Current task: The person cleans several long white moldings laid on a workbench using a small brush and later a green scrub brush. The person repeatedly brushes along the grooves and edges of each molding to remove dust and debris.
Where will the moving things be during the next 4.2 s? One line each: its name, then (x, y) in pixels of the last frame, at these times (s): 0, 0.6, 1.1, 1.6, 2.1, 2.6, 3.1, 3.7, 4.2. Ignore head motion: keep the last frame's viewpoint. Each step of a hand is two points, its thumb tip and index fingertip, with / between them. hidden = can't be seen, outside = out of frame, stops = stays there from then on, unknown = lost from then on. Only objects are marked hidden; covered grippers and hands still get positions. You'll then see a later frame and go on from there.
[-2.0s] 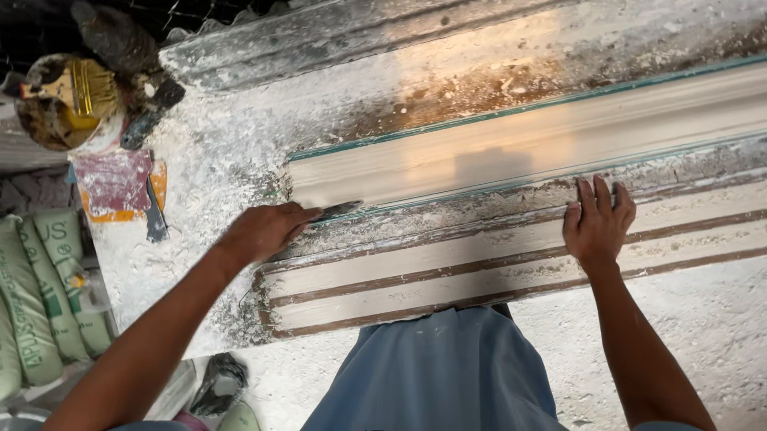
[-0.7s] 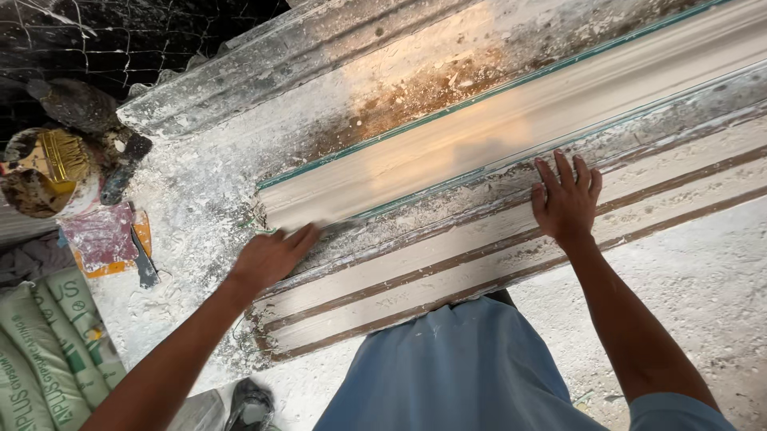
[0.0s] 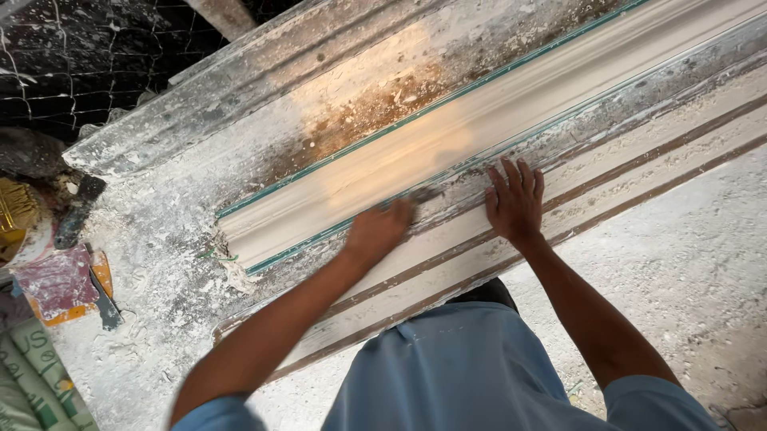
putty knife with purple and yellow handle: (411, 201) (554, 121) (408, 180) (418, 191) (402, 198) (502, 140) (646, 70) (574, 95) (668, 59)
left hand: (397, 221)/(407, 196) (535, 136)/(528, 129) (414, 187)/(402, 172) (394, 207)/(414, 181) (375, 207)/(400, 184) (476, 155)/(487, 138) (627, 87)/(618, 85) (586, 95)/(554, 96) (657, 66)/(661, 50)
right hand: (491, 191)/(494, 172) (561, 160)/(563, 144) (615, 122)/(617, 96) (612, 135)/(619, 101) (612, 138)/(619, 104) (615, 132)/(621, 100) (614, 129)/(637, 88) outside (757, 41)/(758, 16)

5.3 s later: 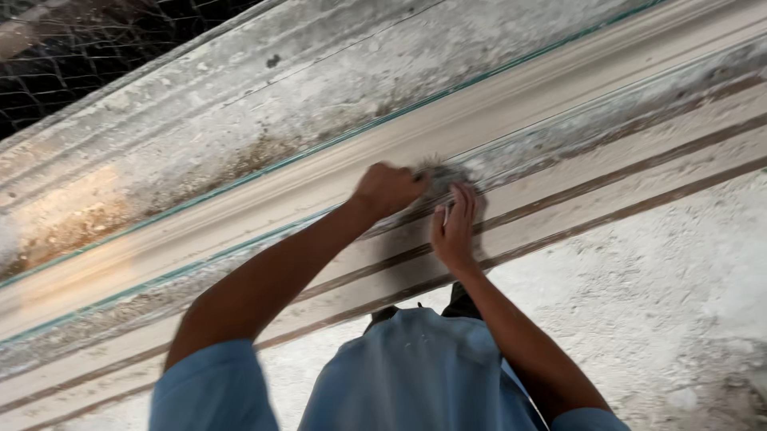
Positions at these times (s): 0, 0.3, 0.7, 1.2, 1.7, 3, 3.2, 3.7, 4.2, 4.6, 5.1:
putty knife with purple and yellow handle: (429, 176) (439, 157) (403, 167) (332, 215) (276, 237) (426, 169) (360, 198) (560, 116) (472, 144) (495, 155) (528, 142)
left hand: (404, 185)/(423, 167) (426, 166)/(430, 162) (398, 180)/(400, 162) (316, 226)/(329, 209) (243, 262)/(268, 237) (395, 179)/(417, 171) (341, 201)/(362, 184) (532, 131)/(541, 111) (457, 158)/(458, 144) (487, 172)/(496, 145) (519, 156)/(535, 130)
right hand: (440, 202)/(454, 181) (528, 158)/(526, 154) (545, 143)/(560, 118) (544, 158)/(557, 126) (539, 168)/(555, 133) (545, 175)/(563, 140) (544, 171)/(563, 137) (571, 163)/(594, 126) (696, 74)/(704, 46) (691, 84)/(697, 58) (694, 87)/(700, 59)

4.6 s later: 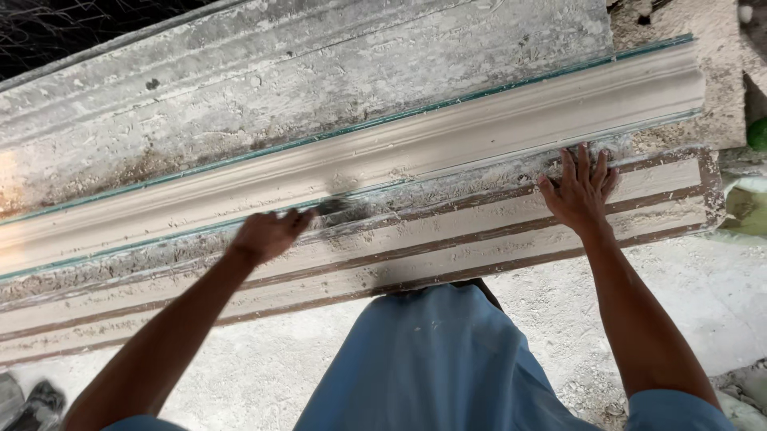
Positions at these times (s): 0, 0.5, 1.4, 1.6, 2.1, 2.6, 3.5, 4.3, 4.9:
putty knife with purple and yellow handle: (316, 211) (349, 206) (377, 180) (495, 161) (443, 187) (517, 167) (672, 127) (582, 135) (667, 121)
left hand: (303, 226)/(320, 202) (337, 218)/(357, 196) (362, 192)/(366, 177) (471, 184)/(476, 163) (416, 202)/(436, 184) (501, 184)/(511, 165) (652, 140)/(656, 128) (568, 149)/(571, 139) (643, 146)/(641, 118)
right hand: (541, 178)/(564, 150) (546, 181)/(569, 152) (551, 183)/(573, 156) (551, 184)/(572, 158) (553, 179)/(580, 154) (684, 153)/(706, 130) (695, 136)/(700, 127) stops

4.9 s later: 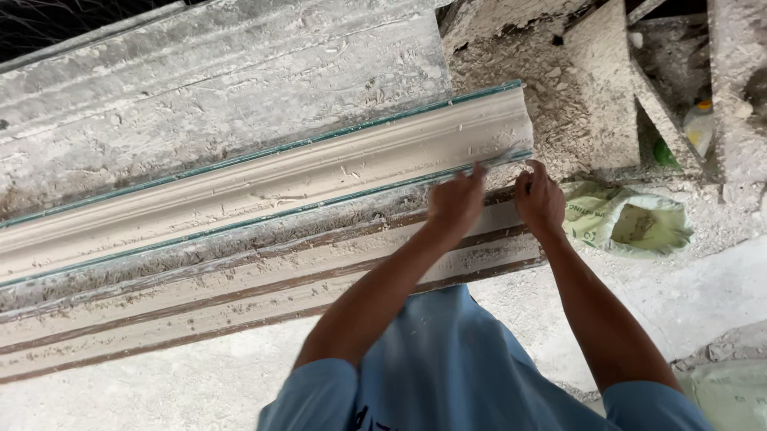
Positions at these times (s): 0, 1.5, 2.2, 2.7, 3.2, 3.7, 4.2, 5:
putty knife with purple and yellow handle: (489, 165) (571, 146) (298, 403) outside outside outside outside outside
left hand: (468, 190)/(467, 161) (538, 177)/(549, 153) (314, 418)/(299, 412) outside outside outside outside outside
right hand: (524, 175)/(529, 164) (522, 177)/(532, 180) (540, 208)/(544, 207) (257, 354)/(269, 340) (17, 424)/(35, 414) outside outside outside

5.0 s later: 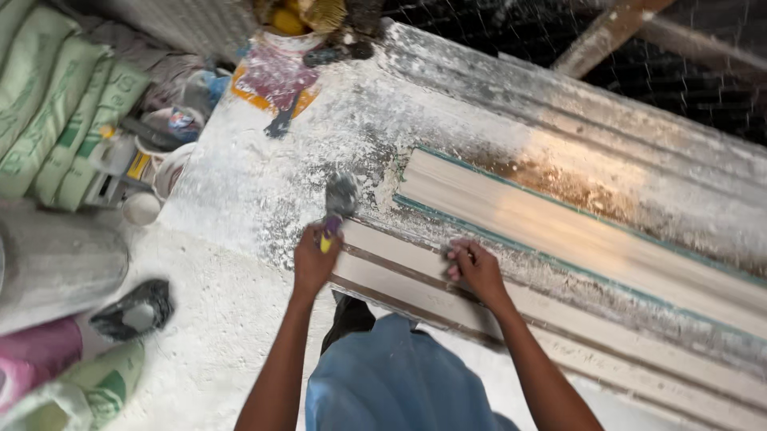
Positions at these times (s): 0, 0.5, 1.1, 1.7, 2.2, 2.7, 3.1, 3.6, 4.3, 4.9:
putty knife with purple and yellow handle: (334, 218) (312, 111) (334, 96) stops
green hand brush: hidden hidden outside outside (672, 93) (460, 254) (478, 214) (418, 151) (420, 94) (431, 75)
left hand: (339, 233)/(325, 225) (307, 131)/(295, 122) (550, 26)/(557, 18) outside (677, 97)/(675, 72) (450, 245)/(441, 255) (490, 230)/(482, 231) (432, 164)/(421, 142) (429, 107)/(423, 117) (449, 91)/(439, 92)
right hand: (460, 250)/(454, 246) (495, 232)/(490, 228) (736, 80)/(742, 66) outside (722, 111)/(710, 96) (500, 249)/(494, 237) (511, 237)/(504, 230) (543, 239)/(543, 229) (532, 214)/(561, 197) (529, 210)/(567, 197)

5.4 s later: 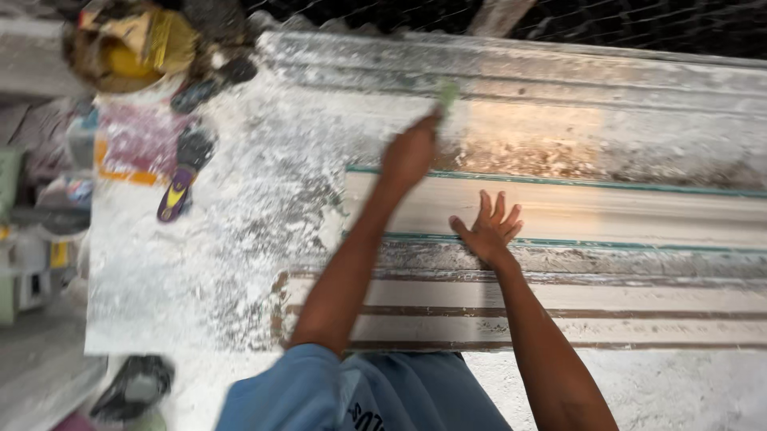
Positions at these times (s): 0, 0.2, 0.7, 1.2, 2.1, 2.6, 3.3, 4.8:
green hand brush: (443, 102) (217, 127) (198, 214) (337, 226) (392, 328) (438, 332) (563, 395) (453, 287)
left hand: (417, 137)/(424, 118) (238, 158)/(236, 130) (234, 226)/(214, 203) (347, 257)/(333, 238) (430, 329)/(406, 314) (444, 356)/(422, 336) (568, 393)/(551, 364) (484, 288)/(456, 281)
right hand: (449, 222)/(483, 190) (442, 217)/(478, 188) (454, 226)/(475, 198) (490, 268)/(501, 247) (581, 337)/(584, 310) (664, 349)/(666, 338) (645, 373)/(620, 361) (706, 339)/(709, 314)

